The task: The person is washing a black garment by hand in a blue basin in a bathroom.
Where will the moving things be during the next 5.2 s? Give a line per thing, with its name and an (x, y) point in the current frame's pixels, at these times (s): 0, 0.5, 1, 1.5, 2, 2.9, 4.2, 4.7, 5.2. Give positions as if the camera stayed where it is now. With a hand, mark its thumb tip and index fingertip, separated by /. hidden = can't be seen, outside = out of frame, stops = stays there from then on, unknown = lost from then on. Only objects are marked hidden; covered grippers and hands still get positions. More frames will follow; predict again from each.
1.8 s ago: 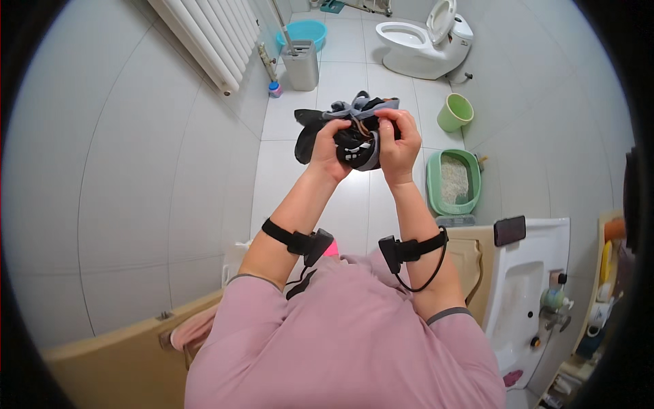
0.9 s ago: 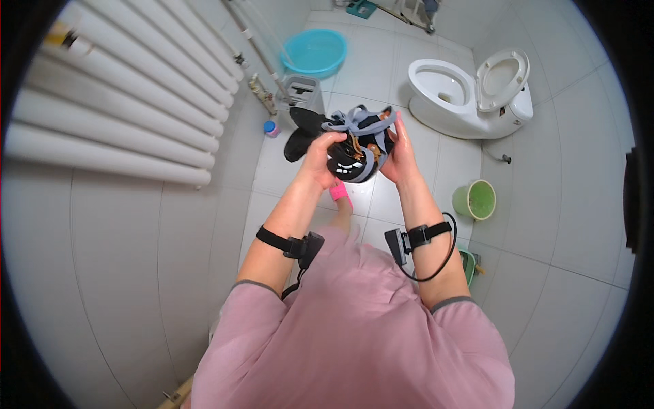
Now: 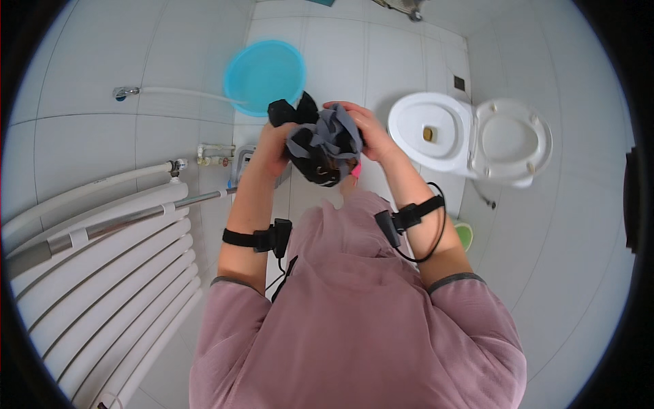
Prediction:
black garment with gray straps: (321, 143) (315, 82) (285, 73) (257, 98) (258, 97) (260, 91) (284, 80) (292, 68) (289, 69)
blue plastic basin: (265, 78) (265, 78) (265, 78) (265, 78) (282, 82) (307, 72) (330, 74) (344, 78) (344, 90)
left hand: (300, 126)/(302, 109) (303, 61)/(319, 64) (285, 56)/(289, 61) (252, 89)/(254, 91) (255, 89)/(255, 91) (260, 81)/(262, 86) (285, 68)/(286, 73) (299, 58)/(301, 64) (300, 60)/(301, 62)
right hand: (345, 108)/(330, 106) (311, 51)/(303, 59) (277, 50)/(270, 55) (319, 75)/(329, 73) (327, 82)/(334, 86) (356, 62)/(363, 63) (377, 74)/(378, 83) (395, 97)/(392, 106) (399, 127)/(393, 136)

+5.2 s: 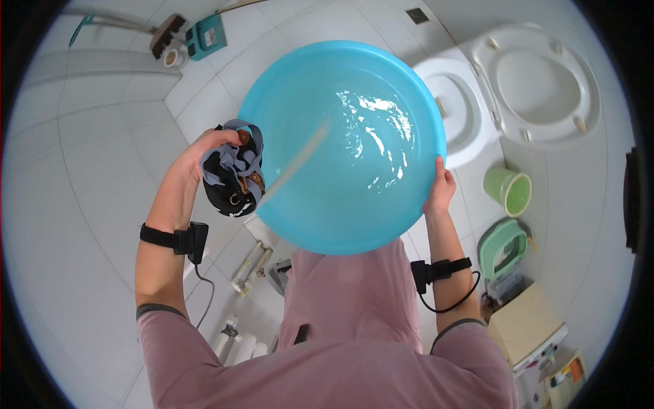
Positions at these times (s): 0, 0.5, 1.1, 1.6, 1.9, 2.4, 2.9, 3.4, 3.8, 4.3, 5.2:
black garment with gray straps: (233, 169) (313, 193) (353, 193) (348, 181) (342, 162) (325, 146) (334, 146) (351, 190) (331, 212) (246, 257) (246, 262)
blue plastic basin: (341, 147) (421, 190) (449, 197) (457, 196) (457, 189) (455, 196) (457, 195) (435, 144) (392, 136) (345, 144) (301, 139)
white corrugated hose: (247, 218) (247, 218) (247, 218) (247, 218) (247, 218) (247, 218) (247, 218) (247, 218) (247, 218) (247, 218) (228, 253)
left hand: (239, 140)/(243, 142) (319, 157)/(320, 164) (361, 161)/(366, 165) (351, 146)/(358, 151) (327, 130)/(345, 133) (307, 123)/(319, 116) (314, 116)/(332, 115) (330, 156)/(342, 155) (303, 198)/(302, 185) (215, 264)/(209, 259) (223, 264)/(211, 255)
right hand: (440, 158)/(433, 171) (484, 184)/(482, 190) (507, 187)/(505, 190) (515, 172)/(512, 171) (514, 160)/(518, 165) (524, 157)/(528, 160) (514, 163)/(520, 168) (507, 122)/(511, 99) (490, 110)/(491, 98) (441, 130)/(446, 126) (346, 139)/(353, 134)

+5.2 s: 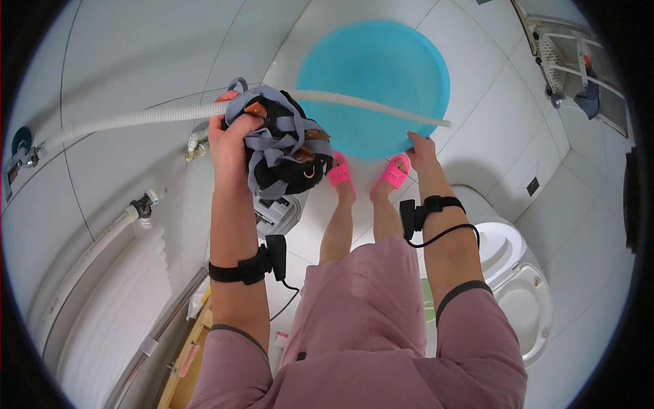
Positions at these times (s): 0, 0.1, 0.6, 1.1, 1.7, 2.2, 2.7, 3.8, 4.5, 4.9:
black garment with gray straps: (281, 141) (282, 140) (297, 168) (91, 163) (70, 41) (254, 89) (316, 163) (365, 135) (399, 105) (378, 98)
blue plastic basin: (373, 89) (372, 85) (371, 81) (371, 81) (371, 81) (371, 81) (371, 81) (388, 70) (507, 64) (413, 77)
white corrugated hose: (225, 107) (222, 107) (217, 107) (251, 89) (240, 113) (356, 109) (208, 96) (290, 84) (314, 69) (284, 69)
left hand: (256, 119)/(244, 96) (256, 118)/(242, 96) (262, 154)/(242, 115) (37, 171)/(36, 148) unknown
right hand: (408, 130)/(409, 131) (409, 125)/(413, 128) (351, 92)/(356, 89) (375, 112)/(372, 115) (353, 128)/(362, 116) (364, 95)/(369, 90) (350, 86)/(359, 78) (440, 103)/(444, 104) (510, 105)/(507, 95) (457, 108)/(463, 101)

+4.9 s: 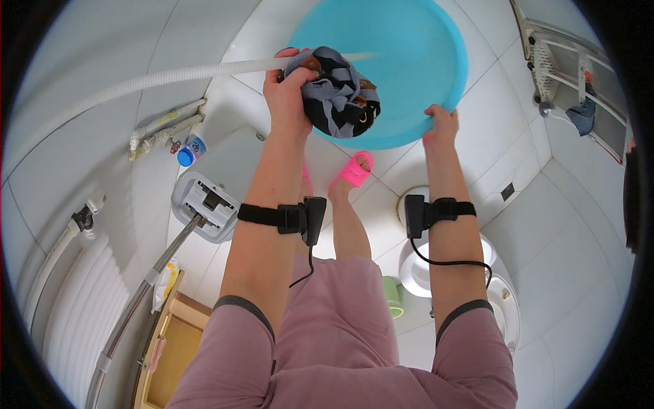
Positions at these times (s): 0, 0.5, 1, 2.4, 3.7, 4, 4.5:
black garment with gray straps: (335, 93) (319, 83) (325, 87) stops
blue plastic basin: (380, 70) (329, 78) stops
white corrugated hose: (189, 73) (168, 72) (76, 126) stops
mop with metal handle: (149, 281) (149, 281) (149, 281) (149, 281) (149, 281) (149, 281) (100, 219)
left hand: (312, 73)/(297, 52) (285, 80)/(275, 80) (275, 131)/(285, 128) (49, 227)/(52, 183) (120, 365)/(111, 351) (135, 355)/(126, 345) (152, 319)/(145, 305)
right hand: (431, 108)/(439, 100) (405, 125)/(418, 126) (381, 120)/(380, 113) (574, 347)/(588, 302) unknown

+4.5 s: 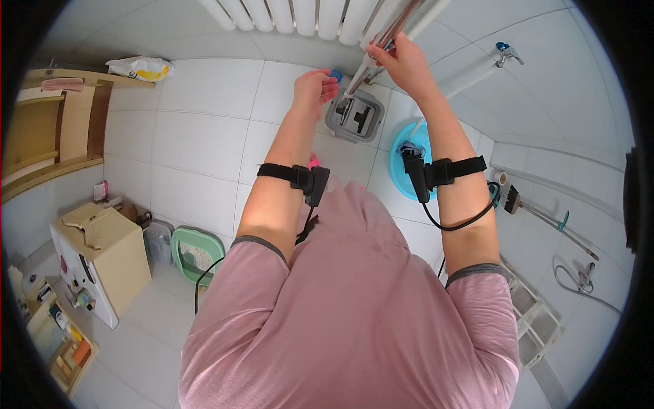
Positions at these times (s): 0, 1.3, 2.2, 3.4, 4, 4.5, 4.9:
gray mop bucket: (356, 116) (356, 116) (336, 124) (324, 120) (316, 113) stops
mop with metal handle: (380, 49) (325, 56) (254, 72) (289, 55) (295, 45) (291, 43) (320, 54)
left hand: (326, 79)/(328, 72) (330, 85)/(326, 75) (328, 146)/(318, 144) (307, 129)/(292, 120) (291, 114)/(282, 103) (292, 114)/(277, 102) (284, 126)/(275, 116)
right hand: (372, 51)/(378, 38) (350, 60)/(347, 44) (371, 125)/(370, 120) (351, 142)/(352, 136) (337, 137)/(338, 131) (342, 130)/(354, 122) (338, 132)/(346, 117)

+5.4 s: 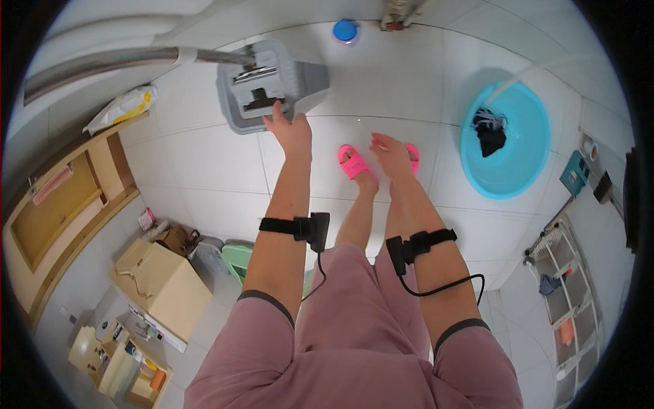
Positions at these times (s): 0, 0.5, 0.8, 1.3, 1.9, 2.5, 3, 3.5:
left hand: (300, 117)/(277, 104) (371, 114)/(359, 96) (331, 121)/(326, 108) (438, 117)/(432, 103) (420, 107)/(414, 95) (530, 158)/(519, 146) (487, 231)/(483, 232) (503, 291)/(495, 289)
right hand: (373, 149)/(374, 137) (439, 163)/(437, 155) (417, 144)/(414, 134) (503, 194)/(500, 186) (502, 177)/(502, 169) (553, 179)/(550, 171) (545, 230)/(545, 222) (572, 250)/(571, 243)

